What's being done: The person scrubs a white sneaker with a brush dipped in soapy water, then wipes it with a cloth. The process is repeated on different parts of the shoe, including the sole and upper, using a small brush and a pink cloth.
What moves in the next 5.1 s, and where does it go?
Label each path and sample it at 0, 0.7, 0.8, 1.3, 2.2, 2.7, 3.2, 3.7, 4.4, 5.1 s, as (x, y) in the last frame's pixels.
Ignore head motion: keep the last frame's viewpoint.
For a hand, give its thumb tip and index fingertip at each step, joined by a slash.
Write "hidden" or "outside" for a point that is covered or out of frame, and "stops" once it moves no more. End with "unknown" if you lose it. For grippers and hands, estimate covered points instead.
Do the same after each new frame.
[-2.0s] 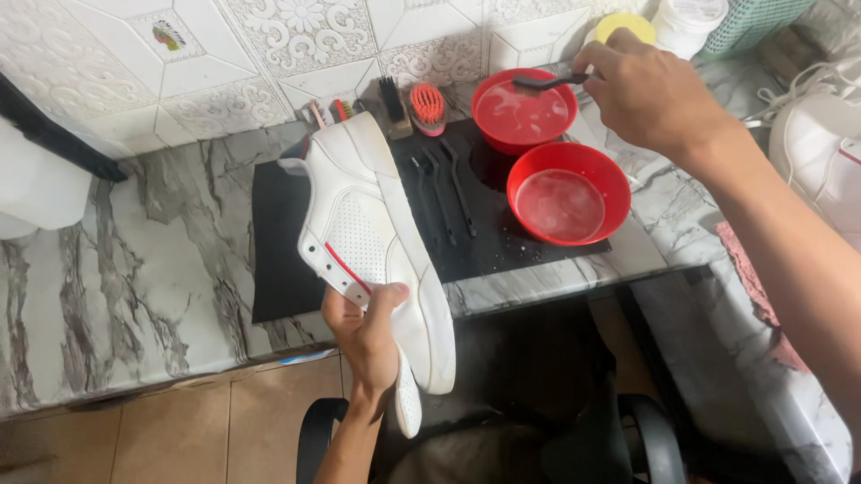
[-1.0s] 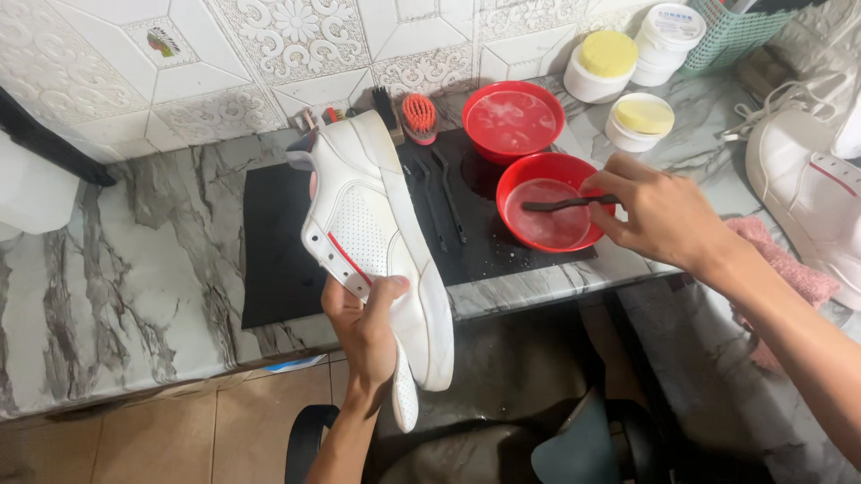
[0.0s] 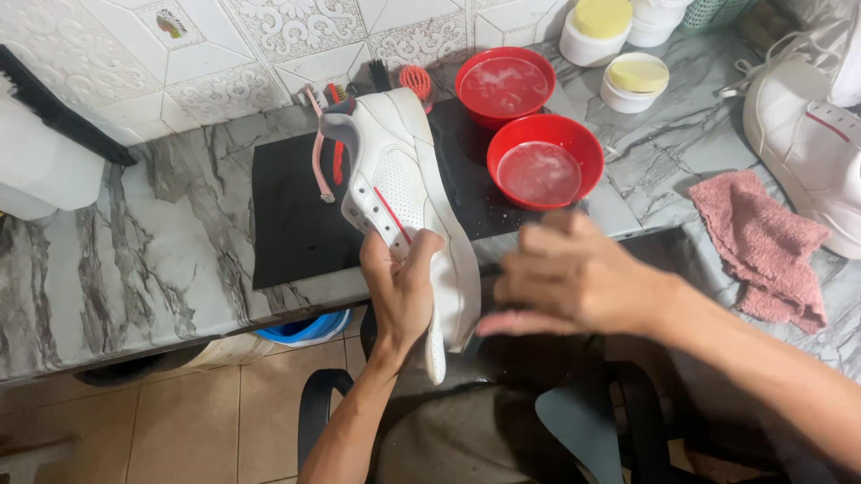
white sneaker with red stripe: (410, 215) (407, 206) (399, 209) (404, 207) (400, 209) (395, 204) (398, 208) (395, 203) (384, 211) (382, 210)
small black scrubbing brush: (518, 280) (508, 305) (534, 256) (497, 321) (512, 289) (508, 302) (511, 292) (515, 267) (504, 317) (530, 267)
left hand: (433, 245)/(420, 249) (427, 245)/(411, 255) (421, 237)/(400, 251) (418, 237)/(406, 218) (418, 239)/(409, 221) (412, 237)/(404, 219) (414, 240)/(407, 222) (411, 237)/(403, 216) (407, 232)/(387, 201) (410, 219)/(382, 200)
right hand: (481, 337)/(509, 299) (467, 346)/(504, 313) (489, 283)/(530, 256) (458, 358)/(495, 340) (467, 331)/(505, 312) (456, 341)/(496, 327) (463, 336)/(503, 316) (483, 296)/(523, 277) (470, 343)/(505, 331) (492, 298)/(528, 281)

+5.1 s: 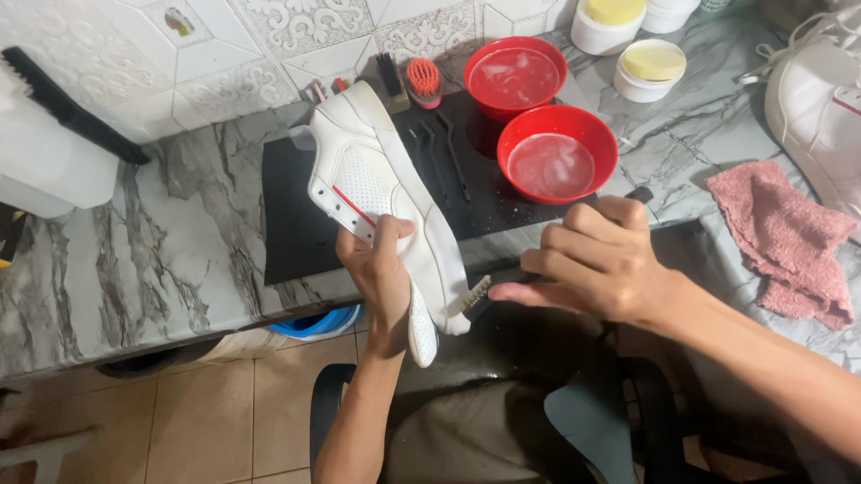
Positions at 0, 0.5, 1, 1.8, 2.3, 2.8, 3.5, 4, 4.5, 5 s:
white sneaker with red stripe: (390, 204) (391, 207) (392, 209) (412, 207) (410, 204) (401, 202) (405, 204) (410, 206) (427, 207) (424, 203)
small black scrubbing brush: (541, 261) (536, 254) (507, 321) (513, 314) (531, 275) (534, 268) (510, 315) (519, 310) (513, 310) (522, 285)
left hand: (419, 213)/(390, 195) (419, 221)/(395, 197) (409, 224)/(388, 201) (429, 234)/(418, 209) (431, 228)/(418, 207) (419, 224)/(408, 208) (420, 233)/(408, 212) (427, 230)/(416, 206) (436, 240)/(427, 216) (433, 237)/(426, 214)
right hand: (502, 293)/(539, 276) (503, 288)/(541, 271) (483, 338)/(518, 326) (482, 351)/(521, 325) (491, 316)/(537, 295) (497, 304)/(538, 284) (482, 337)/(516, 324) (485, 343)/(525, 325) (479, 354)/(517, 333) (483, 334)/(525, 310)

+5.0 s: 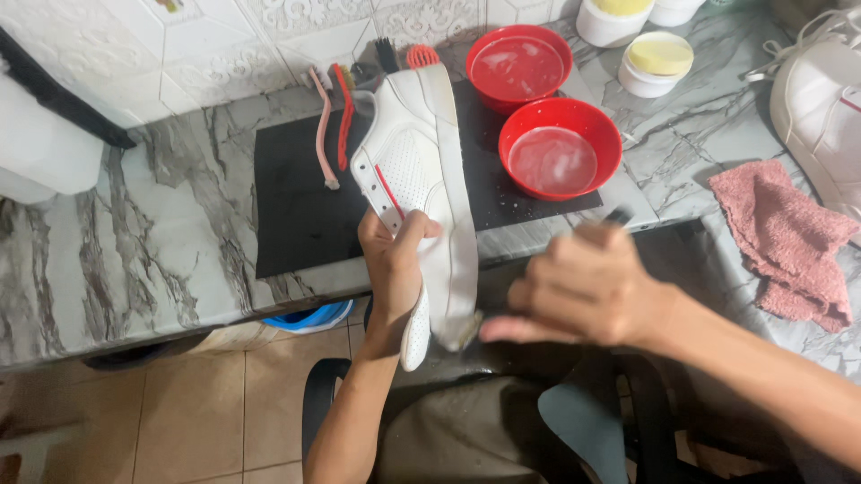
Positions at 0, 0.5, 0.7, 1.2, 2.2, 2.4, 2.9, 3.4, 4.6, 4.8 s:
white sneaker with red stripe: (424, 196) (427, 200) (422, 206) (412, 204) (404, 201) (401, 205) (410, 193) (414, 181) (366, 190) (371, 192)
small black scrubbing brush: (527, 285) (540, 267) (553, 252) (538, 265) (674, 145) (665, 182) stops
pink cloth: (784, 239) (784, 239) (784, 239) (784, 239) (784, 239) (784, 239) (773, 212) (473, 272) (475, 354) (537, 264)
left hand: (432, 232)/(425, 208) (430, 244)/(424, 219) (430, 243)/(424, 217) (432, 239)/(423, 209) (420, 241)/(412, 206) (417, 243)/(401, 196) (425, 234)/(412, 193) (427, 246)/(420, 214) (386, 235)/(371, 200) (396, 240)/(374, 190)
right hand: (484, 334)/(528, 310) (495, 305)/(540, 284) (509, 268)/(555, 252) (494, 304)/(538, 285) (675, 160)/(680, 155) (669, 177)/(681, 165) (764, 245)/(794, 234) (489, 326)/(477, 282) (483, 353)/(461, 346) (560, 273)/(548, 241)

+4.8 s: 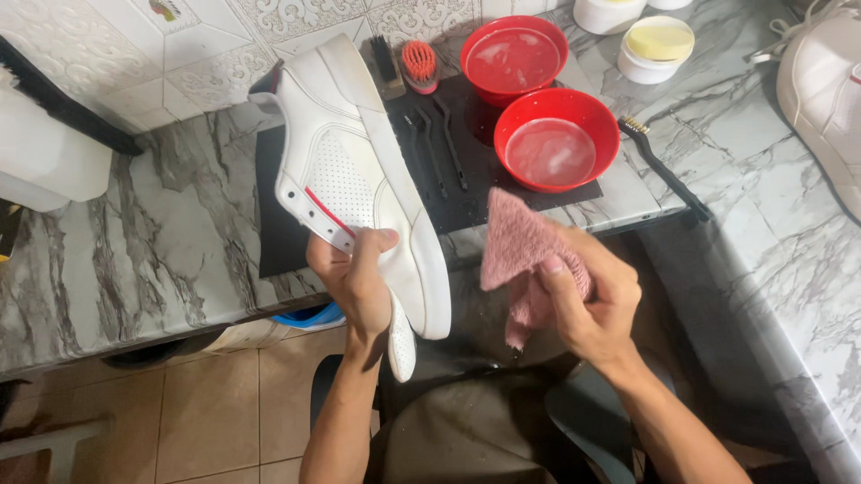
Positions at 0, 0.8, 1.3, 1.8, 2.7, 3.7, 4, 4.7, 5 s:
white sneaker with red stripe: (361, 191) (362, 242) (428, 292) (449, 321) (454, 312) (453, 323) (438, 329) stops
small black scrubbing brush: (663, 171) (663, 171) (663, 171) (663, 171) (663, 171) (663, 171) (663, 171) (721, 97) (587, 46)
pink cloth: (527, 258) (737, 205) (789, 209) stops
left hand: (388, 237)/(364, 189) (359, 261)/(339, 220) (373, 317)/(367, 333) (431, 347)/(455, 303) (421, 356)/(433, 326) (428, 361)/(433, 308) (449, 355)/(447, 314) (444, 348)/(440, 320) (465, 360)/(465, 339)
right hand: (553, 266)/(541, 234) (774, 214)/(776, 200) (534, 384)/(559, 290) (500, 349)/(511, 302) (517, 340)/(533, 303) (504, 346)/(522, 317) (493, 378)/(499, 330) (737, 104)/(741, 110) (599, 45)/(595, 49)

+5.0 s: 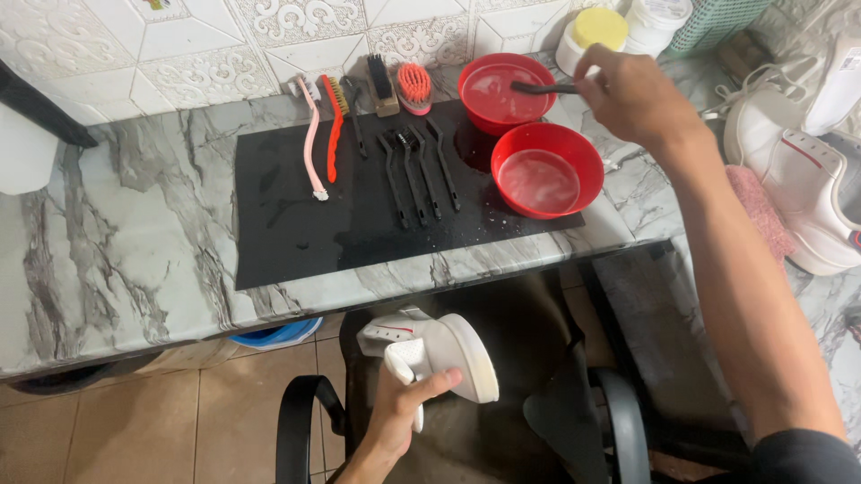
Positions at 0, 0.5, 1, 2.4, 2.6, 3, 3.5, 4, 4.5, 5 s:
white sneaker with red stripe: (435, 350) (435, 351) (446, 367) (445, 351) (445, 350) (448, 340) (448, 338) (452, 347) (450, 357) (444, 372)
small black scrubbing brush: (573, 89) (582, 104) (598, 164) (531, 324) (531, 327) (533, 312) (532, 322) (542, 315) (540, 330) (537, 341)
left hand: (457, 380)/(454, 358) (466, 386)/(456, 391) (476, 409)/(461, 394) (481, 383)/(456, 352) (477, 380)/(458, 352) (476, 368)/(456, 344) (476, 367)/(454, 346) (485, 377)/(455, 347) (491, 393)/(459, 350) (490, 414)/(456, 364)
right hand: (586, 89)/(582, 92) (599, 107)/(602, 107) (615, 176)/(610, 166) (511, 346)/(531, 333) (509, 352)/(530, 340) (512, 336)/(533, 325) (513, 349)/(530, 333) (518, 341)/(540, 329) (517, 355)/(535, 338) (514, 373)/(530, 347)

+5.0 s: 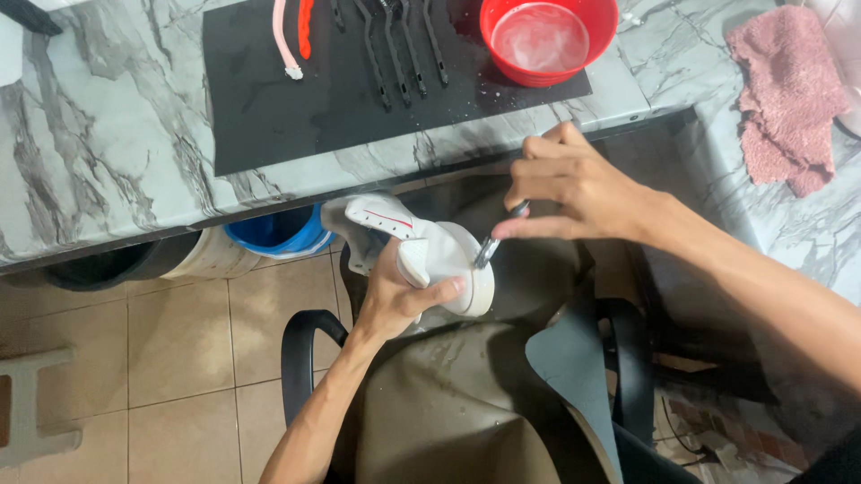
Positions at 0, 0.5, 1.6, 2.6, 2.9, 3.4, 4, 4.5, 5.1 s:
white sneaker with red stripe: (430, 255) (430, 256) (429, 254) (429, 254) (422, 252) (416, 244) (420, 247) (427, 239) (432, 230)
small black scrubbing brush: (519, 210) (519, 215) (514, 258) (521, 244) (531, 212) (530, 194) (512, 256) (560, 143) outside
left hand: (474, 294)/(445, 251) (477, 300)/(455, 253) (460, 308)/(452, 262) (457, 289)/(438, 263) (454, 281)/(431, 250) (446, 271)/(423, 250) (452, 273)/(433, 253) (443, 260)/(441, 250) (438, 246)/(445, 226)
right hand: (495, 246)/(516, 222) (495, 252)/(514, 227) (486, 299)/(513, 270) (495, 278)/(522, 250) (496, 239)/(532, 216) (500, 229)/(533, 201) (480, 298)/(513, 268) (535, 169)/(568, 147) outside

